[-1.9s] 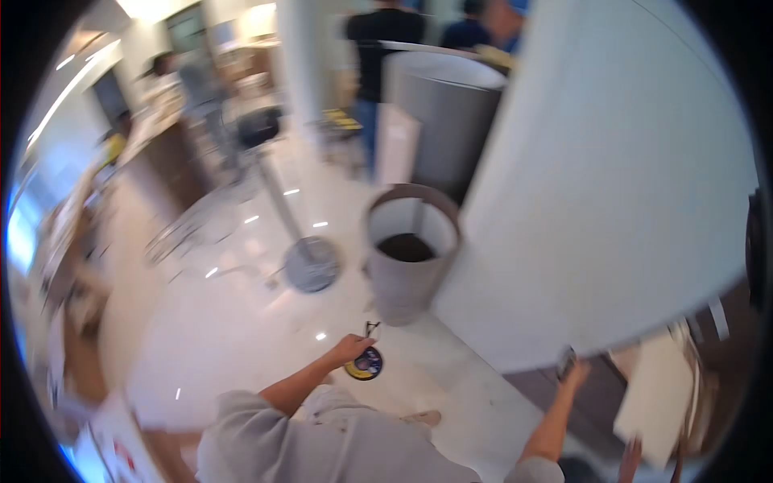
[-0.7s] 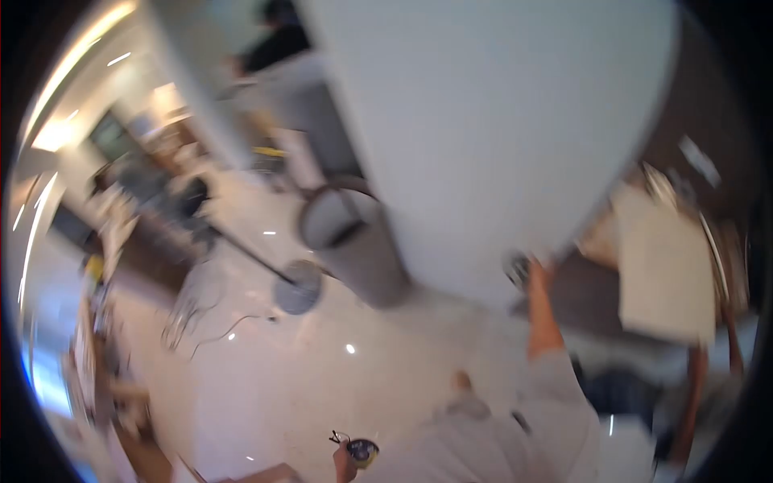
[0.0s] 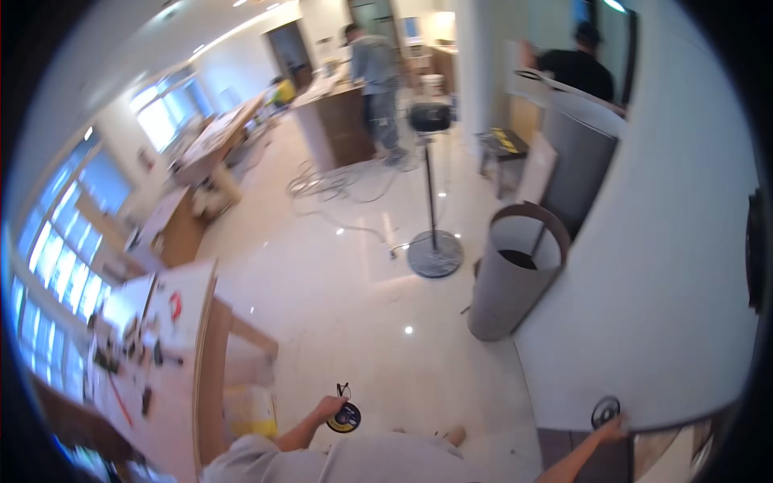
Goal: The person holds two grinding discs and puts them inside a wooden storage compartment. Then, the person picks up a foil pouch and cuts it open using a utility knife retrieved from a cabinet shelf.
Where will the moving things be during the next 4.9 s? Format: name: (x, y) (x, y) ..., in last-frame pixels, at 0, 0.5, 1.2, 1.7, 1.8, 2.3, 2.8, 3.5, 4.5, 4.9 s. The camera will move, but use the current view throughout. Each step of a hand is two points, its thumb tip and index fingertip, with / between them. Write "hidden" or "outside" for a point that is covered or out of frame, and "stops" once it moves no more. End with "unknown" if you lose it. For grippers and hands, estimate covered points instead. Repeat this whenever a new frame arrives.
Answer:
yellow and blue grinding disc: (344, 418) (310, 447) (372, 423) (470, 449) (492, 445) (620, 394) (641, 366) (619, 465) (610, 387) (489, 446)
gray and green grinding disc: (606, 413) (608, 440) (468, 482) outside outside (610, 444) (648, 411) outside (613, 428) (511, 475)
black-framed eyeglasses: (343, 391) (309, 425) (390, 400) (496, 418) (517, 407) (637, 341) (654, 289) hidden hidden hidden
tall white cabinet door: (652, 302) (645, 295) (631, 318) (521, 174) (521, 174) (521, 174) (521, 174) (521, 174) (496, 227) (526, 276)
left hand: (346, 403)/(344, 403) (312, 430)/(308, 436) (386, 408)/(380, 413) (487, 436)/(479, 436) (511, 424)/(502, 430) (635, 355)/(626, 376) (655, 309)/(651, 315) (750, 269)/(747, 263) (371, 170)/(374, 174) (448, 380)/(443, 346)
right hand: (626, 409)/(626, 422) (623, 425)/(627, 425) (482, 459)/(499, 443) (501, 468)/(512, 451) (507, 471)/(516, 456) (629, 405)/(633, 400) (655, 376)/(656, 372) (616, 481)/outside (622, 400)/(619, 406) (511, 448)/(510, 455)

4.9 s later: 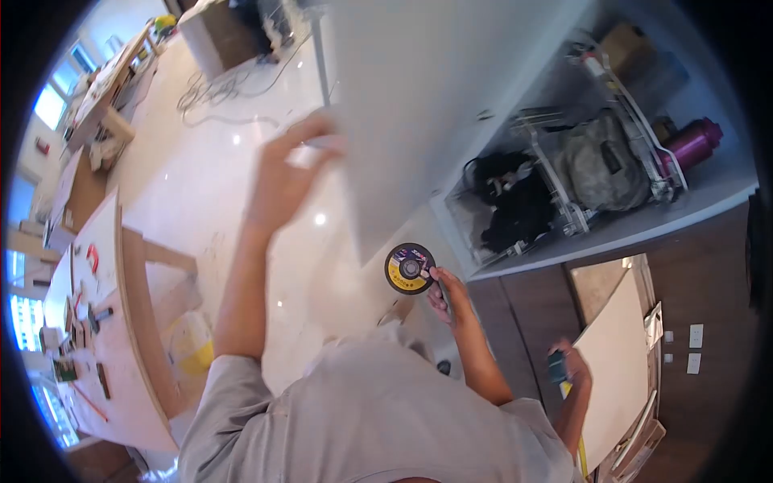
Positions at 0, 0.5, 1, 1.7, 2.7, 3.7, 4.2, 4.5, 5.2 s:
yellow and blue grinding disc: (411, 268) (260, 290) (197, 231) (115, 157) (76, 193) (43, 260) (39, 280) (36, 290) (34, 317)
gray and green grinding disc: (444, 299) (293, 318) (235, 205) (123, 130) (78, 179) (49, 244) (41, 261) (35, 274) (32, 306)
tall white cabinet door: (417, 109) (533, 165) (533, 165) hidden hidden hidden hidden hidden hidden
left hand: (325, 143)/(316, 116) (244, 285)/(253, 282) (189, 238)/(195, 236) (111, 160)/(115, 159) (74, 194)/(77, 194) (41, 264)/(44, 260) (38, 286)/(38, 282) (36, 296)/(36, 292) (33, 321)/(34, 318)
right hand: (435, 267)/(437, 276) (274, 282)/(279, 289) (234, 184)/(232, 194) (124, 123)/(127, 120) (78, 174)/(78, 177) (48, 239)/(48, 242) (39, 261)/(40, 263) (33, 279)/(35, 280) (33, 314)/(34, 312)

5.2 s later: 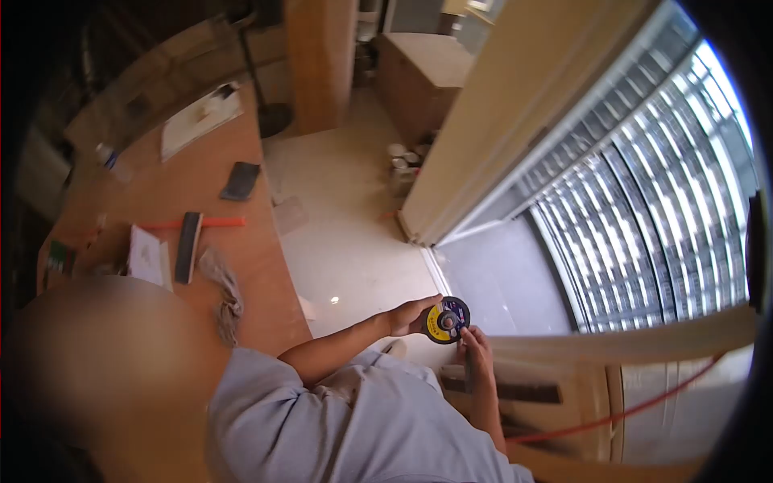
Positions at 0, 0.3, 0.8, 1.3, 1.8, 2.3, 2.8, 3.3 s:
yellow and blue grinding disc: (446, 320) (404, 227) (371, 118) (409, 94) (417, 121) (362, 97) (381, 101) (406, 92)
gray and green grinding disc: (467, 366) (452, 247) (395, 128) (414, 103) (405, 119) (346, 87) (370, 96) (394, 88)
hinged plywood chest lid: (432, 57) (432, 57) (432, 57) (432, 57) (432, 57) (432, 57) (432, 57) (446, 48)
left hand: (440, 296)/(455, 311) (378, 217)/(399, 222) (354, 117)/(359, 123) (361, 70)/(361, 76) (394, 57)/(391, 61) (402, 62)/(399, 63) (402, 60)/(399, 63) (414, 39)/(414, 40)
right hand: (463, 329)/(463, 336) (421, 215)/(422, 221) (379, 110)/(379, 117) (413, 93)/(411, 97) (419, 121)/(416, 122) (362, 95)/(359, 96) (382, 100)/(379, 101) (407, 92)/(405, 93)

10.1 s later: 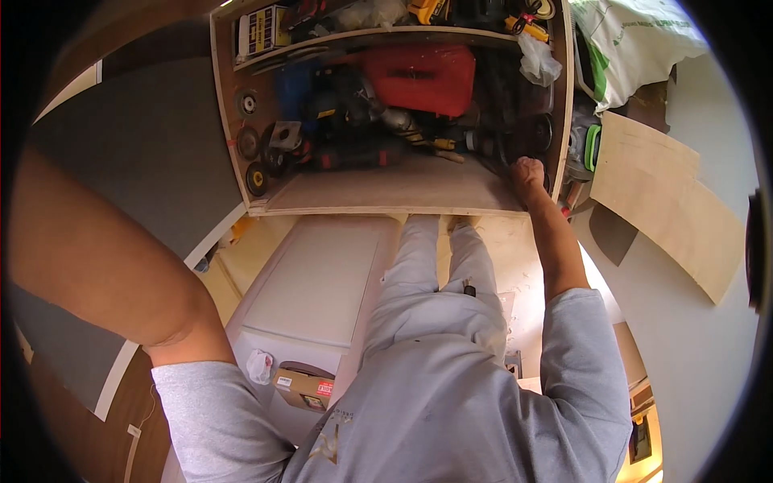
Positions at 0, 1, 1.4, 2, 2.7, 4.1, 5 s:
black and gray cutting disc: hidden hidden hidden hidden (505, 63) (441, 96) (533, 349)

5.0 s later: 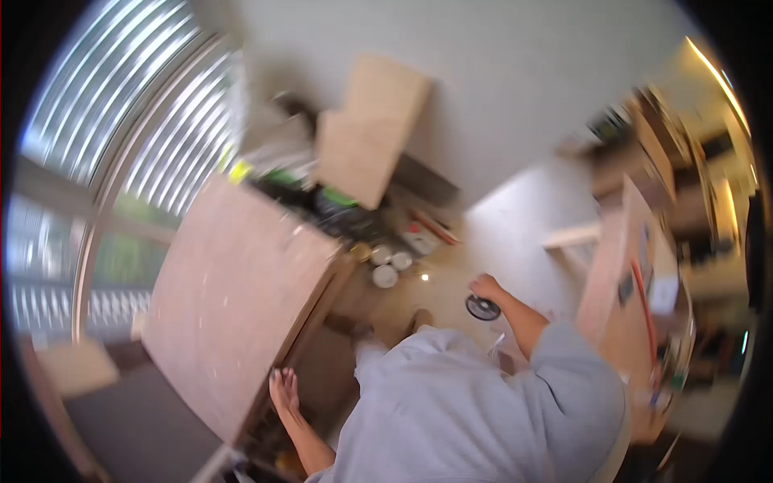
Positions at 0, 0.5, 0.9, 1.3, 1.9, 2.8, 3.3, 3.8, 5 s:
hinged plywood chest lid: (236, 302) (253, 299) (253, 299) (253, 299) (253, 299) (253, 299) hidden hidden hidden
black and gray cutting disc: (483, 307) (565, 289) (567, 269) (568, 207) (612, 198) (652, 190) (673, 225) (678, 250) (696, 313)
small metal tool: hidden hidden (572, 272) hidden hidden (665, 220) (680, 231) (691, 273) (697, 345)
left hand: (273, 371)/(275, 368) (413, 293)/(407, 291) (581, 271)/(570, 268) (571, 209)/(566, 208) (574, 145)/(564, 142) (655, 191)/(650, 192) (675, 227)/(670, 226) (679, 251)/(677, 249) (696, 313)/(695, 311)
right hand: (470, 284)/(473, 287) (584, 275)/(577, 271) (577, 276)/(571, 271) (603, 255)/(597, 255) (649, 192)/(646, 193) (666, 213)/(663, 213) (680, 229)/(679, 228) (692, 271)/(690, 271) (698, 342)/(697, 342)

